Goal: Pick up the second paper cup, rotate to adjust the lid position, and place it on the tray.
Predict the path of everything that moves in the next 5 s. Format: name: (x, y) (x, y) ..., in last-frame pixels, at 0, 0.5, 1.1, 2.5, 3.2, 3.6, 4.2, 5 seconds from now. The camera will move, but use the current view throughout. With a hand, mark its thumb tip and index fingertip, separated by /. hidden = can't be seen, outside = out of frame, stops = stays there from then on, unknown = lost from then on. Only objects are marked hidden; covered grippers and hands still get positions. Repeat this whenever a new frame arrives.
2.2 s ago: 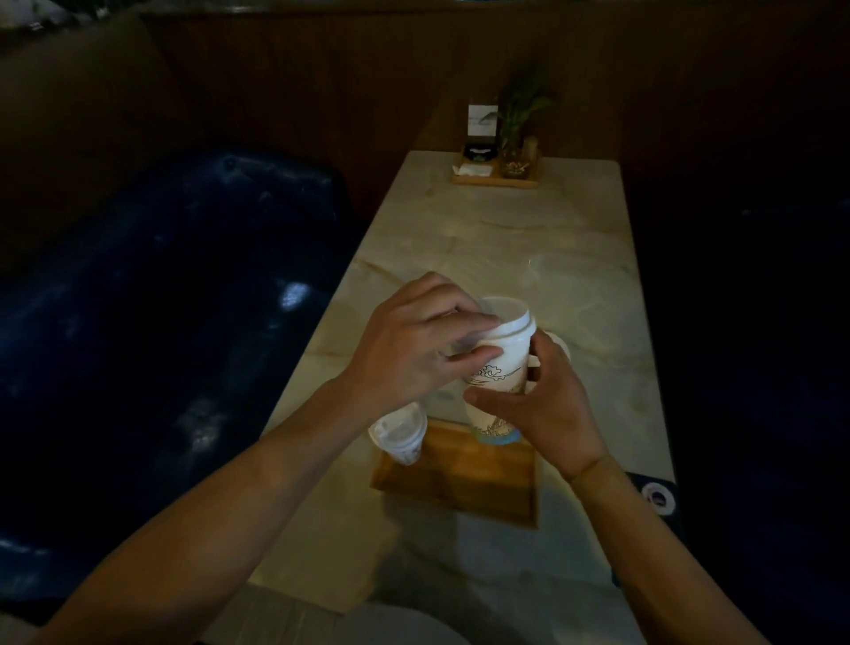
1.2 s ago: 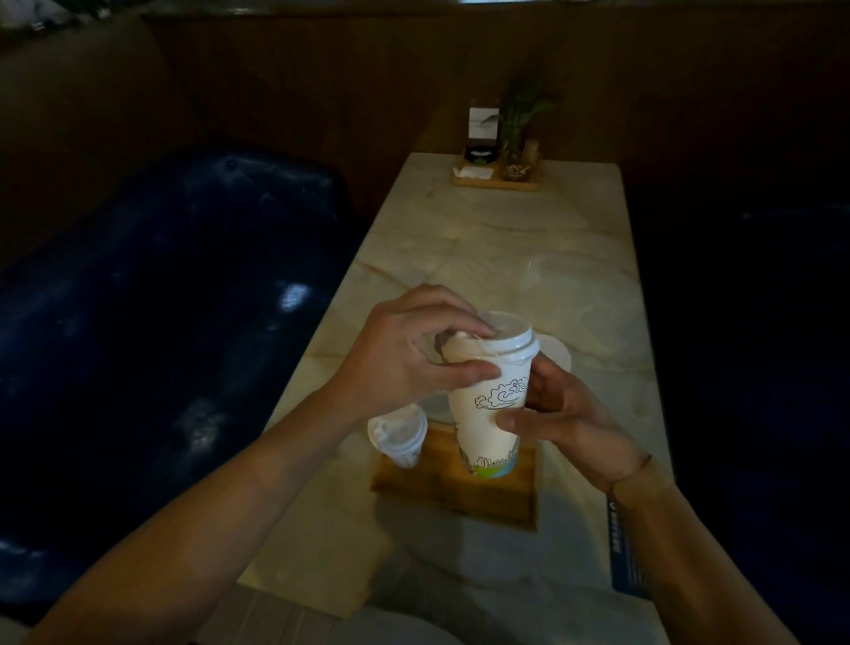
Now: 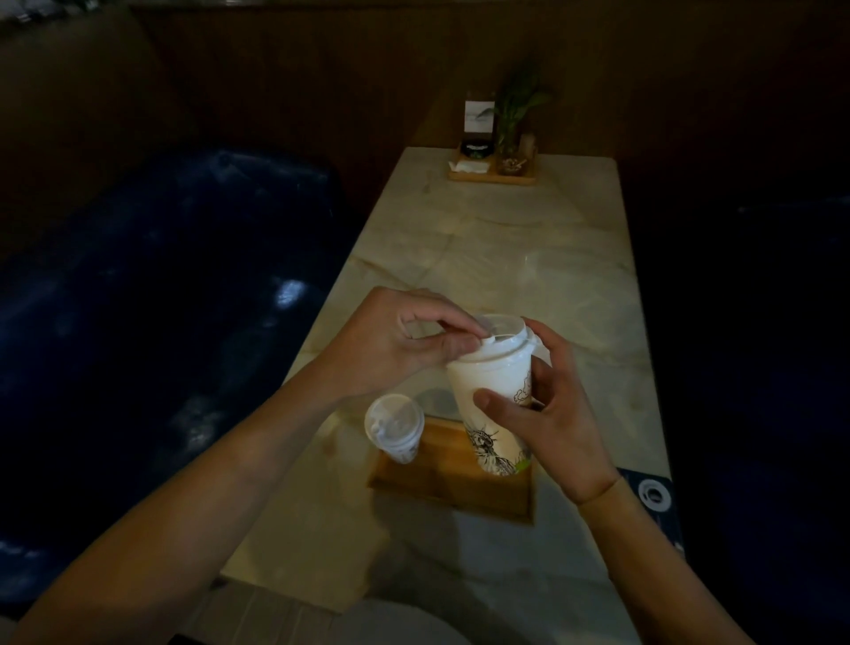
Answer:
white lidded paper cup: (494, 394) (494, 395) (501, 394) (459, 433) (459, 439) (460, 439) (462, 441) (465, 444)
left hand: (475, 347)/(487, 327) (475, 341)/(482, 333) (473, 336)/(478, 336) (448, 456)/(452, 400) (438, 462)/(443, 403) (436, 462)/(441, 404) stops
right hand: (479, 403)/(519, 323) (479, 405)/(519, 320) (478, 403)/(521, 322) (445, 459)/(464, 411) (449, 462)/(472, 418) (450, 465)/(474, 422) stops

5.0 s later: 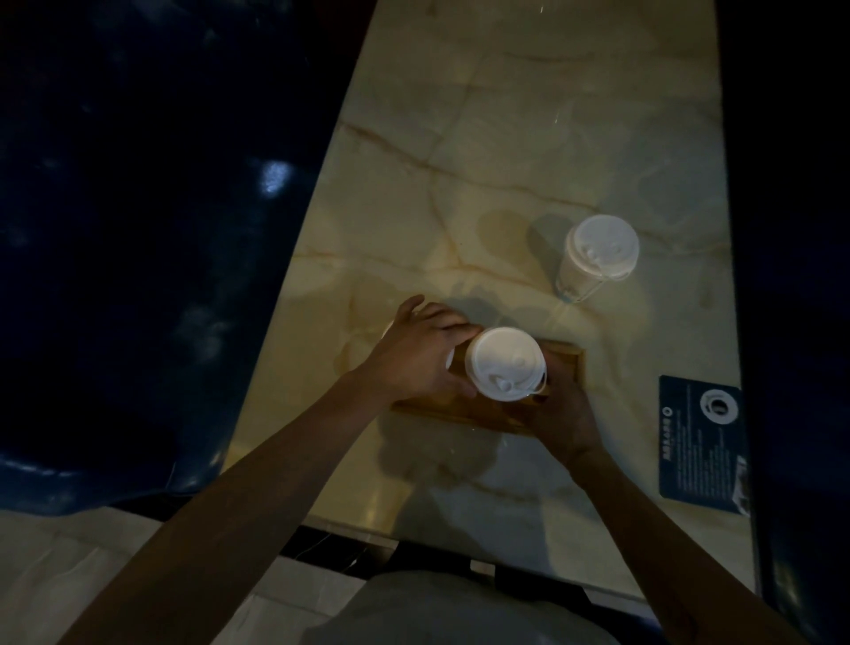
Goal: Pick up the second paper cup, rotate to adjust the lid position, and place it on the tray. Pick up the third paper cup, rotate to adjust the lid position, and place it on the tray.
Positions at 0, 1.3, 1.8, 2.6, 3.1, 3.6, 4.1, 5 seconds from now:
white lidded paper cup: (598, 257) (598, 257) (598, 257) (598, 257) (596, 255) (593, 257) (601, 251) (683, 333)
left hand: (474, 395)/(475, 328) (464, 396)/(465, 329) (459, 397)/(465, 318) (546, 281)/(541, 237) (574, 289)/(599, 209) (573, 296)/(567, 232) (585, 286)/(572, 236) (670, 354)/(626, 295)
right hand: (490, 398)/(514, 344) (483, 400)/(501, 349) (478, 406)/(503, 346) (644, 333)/(664, 294) (610, 297)/(646, 224) (582, 295)/(611, 247) (589, 284)/(616, 242) (700, 364)/(708, 285)

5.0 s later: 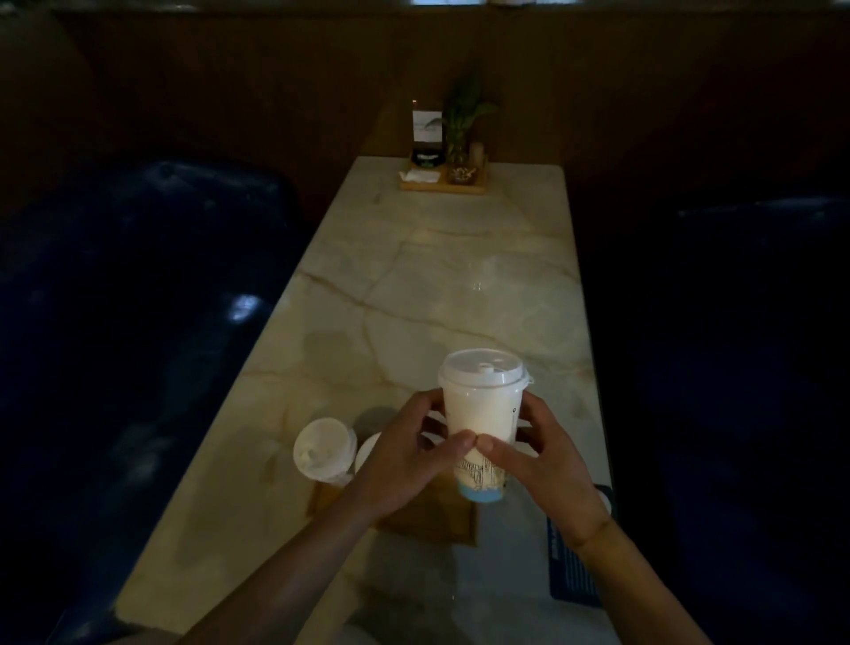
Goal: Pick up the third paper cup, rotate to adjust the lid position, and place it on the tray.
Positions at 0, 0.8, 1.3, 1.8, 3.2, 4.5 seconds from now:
white lidded paper cup: (483, 423) (480, 489) (495, 488) (481, 479) (497, 457) (497, 433)
left hand: (470, 437)/(458, 399) (440, 440)/(439, 420) (438, 421)/(434, 407) (455, 415)/(448, 407) (476, 404)/(477, 394) (472, 395)/(471, 383)
right hand: (483, 442)/(498, 390) (484, 485)/(486, 430) (507, 472)/(489, 435) (488, 475)/(487, 414) (474, 457)/(486, 408) (485, 445)/(493, 384)

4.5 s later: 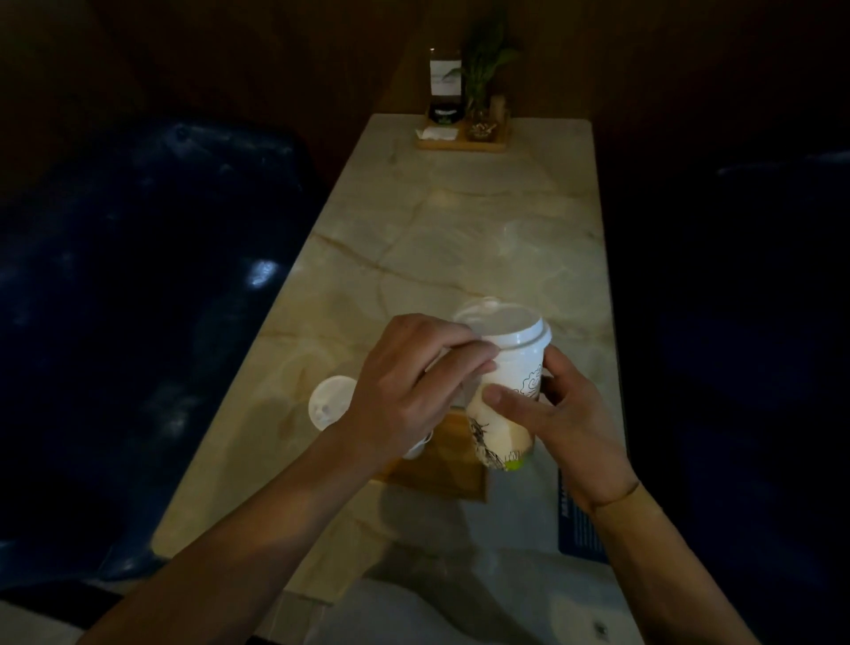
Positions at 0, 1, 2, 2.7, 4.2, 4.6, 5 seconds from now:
white lidded paper cup: (506, 386) (508, 369) (511, 374) (510, 370) (505, 377) (500, 367) (507, 368)
left hand: (481, 347)/(480, 335) (483, 323)/(482, 306) (489, 310)/(480, 296) (492, 310)/(487, 291) (481, 322)/(474, 304) (475, 344)/(464, 300) (485, 356)/(484, 317)
right hand: (492, 396)/(503, 339) (514, 388)/(519, 320) (510, 381)/(515, 321) (497, 382)/(502, 324) (488, 391)/(498, 333) (494, 388)/(510, 317) (481, 391)/(510, 313)

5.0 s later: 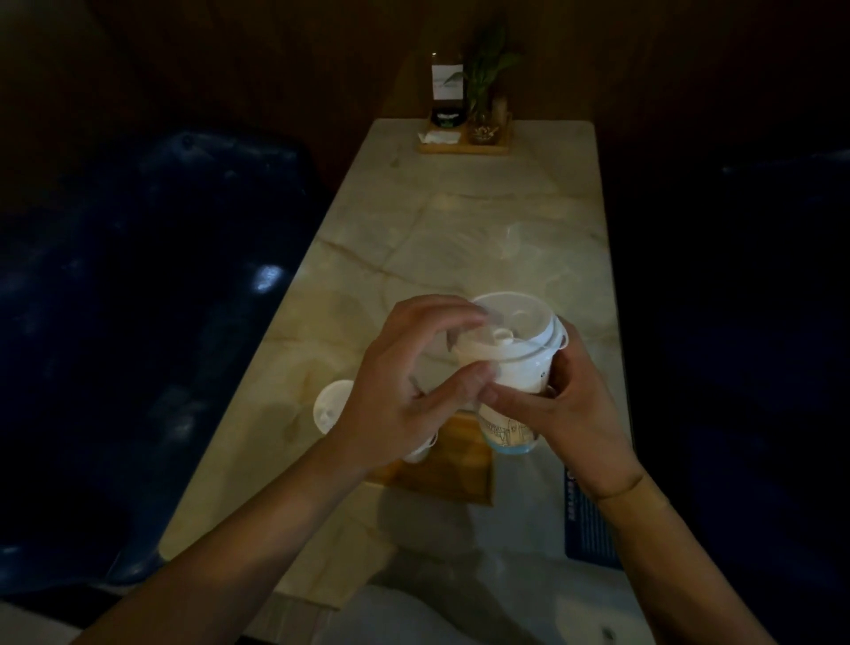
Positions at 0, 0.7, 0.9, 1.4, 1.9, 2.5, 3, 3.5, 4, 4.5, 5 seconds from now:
white lidded paper cup: (510, 372) (514, 392) (516, 390) (519, 384) (508, 391) (500, 444) (485, 469) (475, 456) (470, 443) stops
left hand: (488, 361)/(487, 322) (480, 343)/(480, 342) (479, 341)/(479, 344) (481, 337)/(482, 341) (498, 407)/(473, 335) (494, 480)/(467, 413) (472, 495)/(447, 456) (471, 489)/(445, 453) (464, 479)/(441, 447) stops
right hand: (485, 395)/(513, 317) (483, 411)/(512, 329) (482, 405)/(515, 326) (483, 402)/(519, 323) (487, 425)/(521, 348) (484, 491)/(504, 407) (475, 501)/(490, 442) (472, 490)/(486, 431) (471, 478)/(483, 424) (463, 481)/(483, 421) (464, 482)/(480, 425)

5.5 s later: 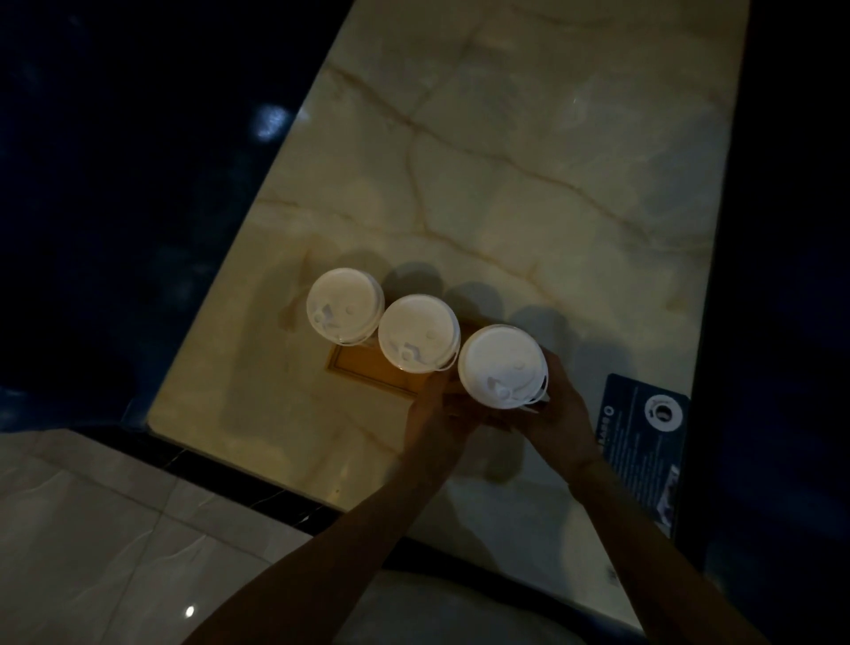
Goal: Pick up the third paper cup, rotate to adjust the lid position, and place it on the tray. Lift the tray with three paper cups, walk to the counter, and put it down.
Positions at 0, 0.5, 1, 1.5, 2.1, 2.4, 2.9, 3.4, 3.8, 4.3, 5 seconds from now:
white lidded paper cup: (420, 335) (420, 335) (420, 335) (420, 335) (420, 335) (420, 335) (420, 337) (420, 334) (411, 322) (364, 315) (268, 357)
white lidded paper cup: (502, 367) (502, 365) (502, 365) (503, 364) (503, 364) (503, 364) (508, 365) (506, 364) (503, 351) (472, 329) (397, 332)
white lidded paper cup: (347, 309) (347, 309) (347, 309) (347, 309) (347, 309) (347, 309) (353, 310) (350, 306) (339, 296) (284, 297) (176, 360)
rectangular wooden tray: (414, 378) (414, 378) (414, 378) (414, 378) (414, 378) (414, 378) (417, 375) (417, 371) (411, 364) (380, 362) (322, 405)
left hand: (486, 400)/(467, 361) (484, 408)/(460, 364) (475, 408)/(457, 369) (405, 433)/(410, 413) (310, 380)/(318, 374) (329, 346)/(327, 341) (345, 343)/(338, 338) (335, 339)/(336, 334) (328, 337)/(329, 330) (288, 344)/(288, 340) (212, 411)/(218, 401)
right hand: (485, 408)/(515, 344) (490, 406)/(521, 346) (489, 407)/(516, 350) (515, 443)/(526, 409) (510, 440)/(527, 418) (511, 469)/(519, 437) (511, 397)/(521, 400) (519, 402)/(521, 408) (521, 389)/(520, 400) (496, 379)/(495, 375) (454, 368)/(446, 366)

